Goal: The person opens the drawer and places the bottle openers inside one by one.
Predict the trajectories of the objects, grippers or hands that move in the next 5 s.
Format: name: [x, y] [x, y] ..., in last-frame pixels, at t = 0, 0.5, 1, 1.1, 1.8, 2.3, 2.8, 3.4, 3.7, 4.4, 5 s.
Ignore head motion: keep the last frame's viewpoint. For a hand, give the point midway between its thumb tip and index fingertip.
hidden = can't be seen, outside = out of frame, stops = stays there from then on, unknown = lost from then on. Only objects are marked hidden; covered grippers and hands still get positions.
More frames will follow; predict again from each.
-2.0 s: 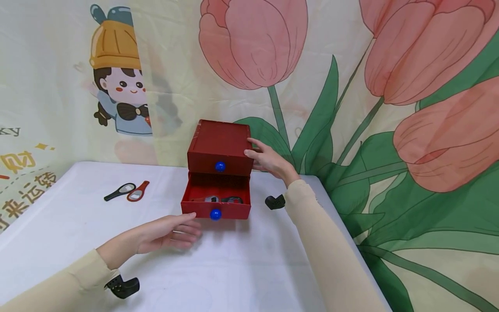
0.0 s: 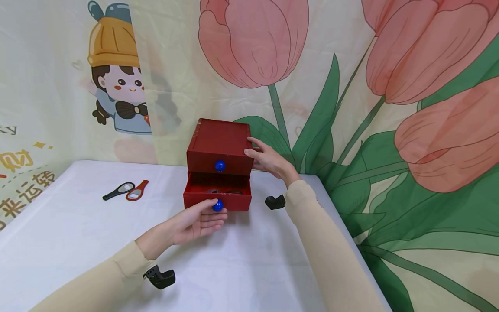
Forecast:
red drawer with blue knob: [218, 197] [218, 194] [218, 191] [219, 190] [219, 185] stops
left hand: [217, 206] [217, 201] [218, 196] [218, 195] [218, 189] [218, 186] [218, 184] [218, 184] [217, 186] [215, 197] [213, 201]

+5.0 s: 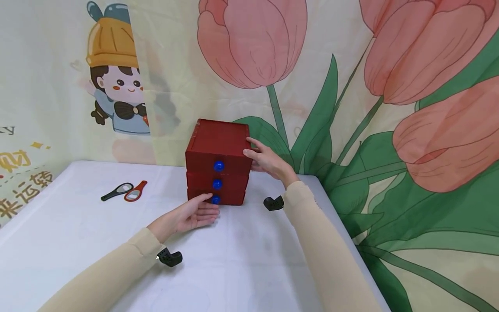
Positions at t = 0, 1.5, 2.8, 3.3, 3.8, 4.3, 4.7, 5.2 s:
red drawer with blue knob: [218, 198] [216, 198] [215, 202] [215, 206] [214, 210] [214, 213] [213, 216] [213, 220]
left hand: [211, 202] [215, 201] [214, 209] [213, 216] [212, 220] [211, 225] [211, 230] [211, 237]

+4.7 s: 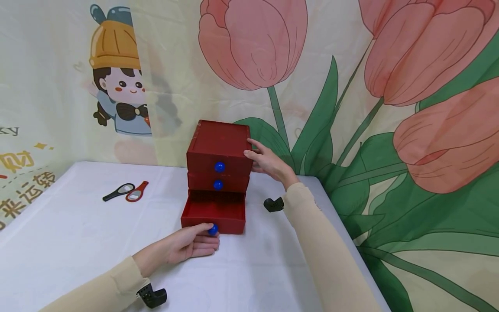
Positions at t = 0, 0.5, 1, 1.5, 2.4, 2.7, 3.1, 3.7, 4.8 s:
red bottle opener: [137, 192] [137, 192] [137, 192] [137, 192] [137, 192] [137, 192] [137, 192] [138, 190] [156, 197]
left hand: [211, 231] [211, 237] [211, 240] [200, 240] [152, 213] [142, 198] [136, 192] [136, 193] [153, 200]

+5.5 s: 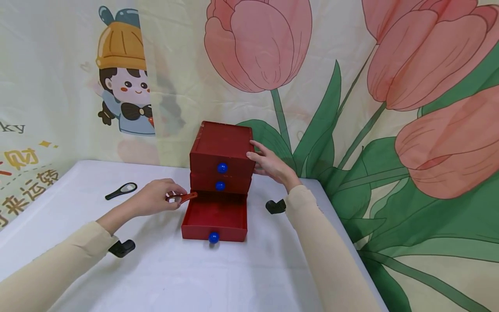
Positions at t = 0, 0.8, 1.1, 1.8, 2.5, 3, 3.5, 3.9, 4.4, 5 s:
red bottle opener: [183, 198] [214, 209] [223, 214] [228, 219] stops
left hand: [180, 202] [211, 212] [219, 217] [225, 220] [225, 220] [216, 213] [194, 202] [174, 200] [143, 194] [123, 190]

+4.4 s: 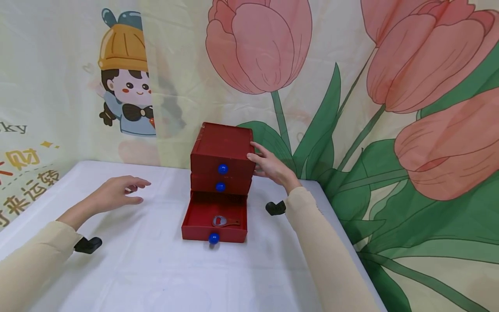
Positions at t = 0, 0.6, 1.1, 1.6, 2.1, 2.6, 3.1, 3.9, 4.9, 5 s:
black bottle opener: [123, 191] [123, 191] [123, 191] [122, 189] [124, 192] [134, 193] [158, 193] [195, 203] [210, 214] [210, 215]
left hand: [144, 194] [124, 191] [121, 191] [122, 190] [125, 193] [136, 194] [160, 195] [198, 205] [212, 216] [212, 217]

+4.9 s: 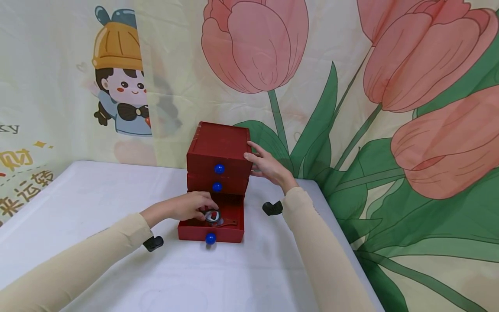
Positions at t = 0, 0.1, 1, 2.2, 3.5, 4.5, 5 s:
left hand: [209, 216] [209, 217] [208, 219] [181, 205] [185, 240] [208, 240] [209, 240]

